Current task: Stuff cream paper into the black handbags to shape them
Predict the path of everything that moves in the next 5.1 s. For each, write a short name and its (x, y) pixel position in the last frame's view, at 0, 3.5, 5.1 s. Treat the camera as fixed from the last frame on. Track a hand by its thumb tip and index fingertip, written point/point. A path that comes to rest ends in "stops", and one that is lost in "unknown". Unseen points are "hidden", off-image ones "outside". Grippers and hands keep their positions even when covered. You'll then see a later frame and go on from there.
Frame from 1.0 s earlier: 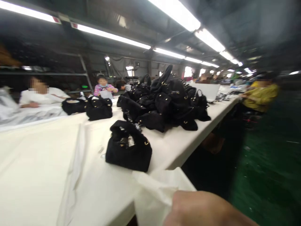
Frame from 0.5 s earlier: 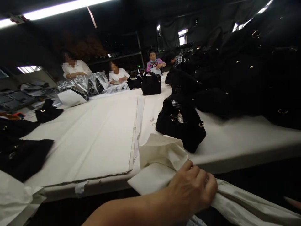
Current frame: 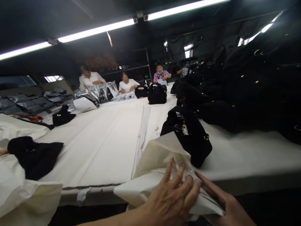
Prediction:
black handbag with gold rings: (187, 135) (171, 157) (166, 154)
crumpled cream paper sheet: (165, 176) (168, 142) hidden
left hand: (196, 202)/(200, 184) (162, 146)/(158, 135) (165, 172)/(152, 151)
right hand: (199, 207)/(191, 172) (172, 152)/(166, 145) unknown

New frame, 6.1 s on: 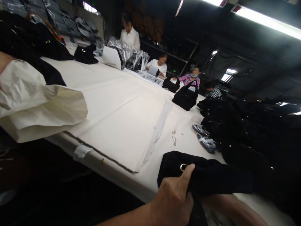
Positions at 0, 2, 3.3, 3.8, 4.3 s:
black handbag with gold rings: (200, 178) (213, 220) (181, 183) (179, 189) (197, 224)
crumpled cream paper sheet: hidden (225, 158) (211, 159) hidden hidden
left hand: (188, 196)/(193, 167) (193, 189)/(188, 190) (183, 184)/(191, 179) (200, 182)/(195, 176) (190, 206)/(195, 172)
right hand: (194, 192)/(193, 194) (213, 173)/(202, 154) (215, 200)/(209, 194) unknown

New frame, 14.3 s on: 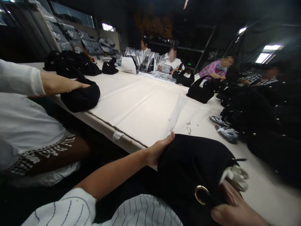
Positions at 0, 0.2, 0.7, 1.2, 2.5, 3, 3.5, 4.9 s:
black handbag with gold rings: (195, 176) (192, 162) (187, 157) (188, 157) (190, 153) (188, 153) (187, 148) (189, 145)
crumpled cream paper sheet: hidden (227, 155) (210, 149) (192, 140) (192, 139) (193, 143) hidden (192, 138)
left hand: (174, 131)/(187, 150) (171, 127)/(185, 141) (170, 124)/(178, 138) (171, 122)/(169, 121) (183, 133)/(184, 130) (188, 137)/(184, 129) (183, 125)/(187, 127) (188, 127)/(188, 126)

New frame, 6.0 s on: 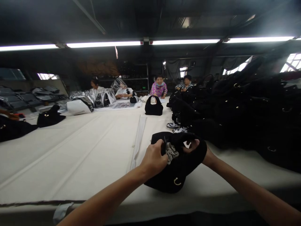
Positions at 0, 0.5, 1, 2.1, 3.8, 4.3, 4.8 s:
black handbag with gold rings: (175, 162) (169, 167) (160, 166) (152, 114) hidden hidden hidden
crumpled cream paper sheet: (171, 152) (164, 152) (157, 152) hidden hidden hidden hidden
black handbag with gold rings: hidden hidden hidden hidden (174, 154) (165, 150) (165, 150)
left hand: (163, 156)/(164, 152) (167, 172)/(167, 169) (151, 156)/(149, 151) (147, 149)/(149, 146) unknown
right hand: (182, 146)/(184, 144) (167, 143)/(170, 145) (163, 141)/(163, 137) (153, 117)/(156, 112) (191, 147)/(183, 144) (195, 160)/(191, 153) unknown

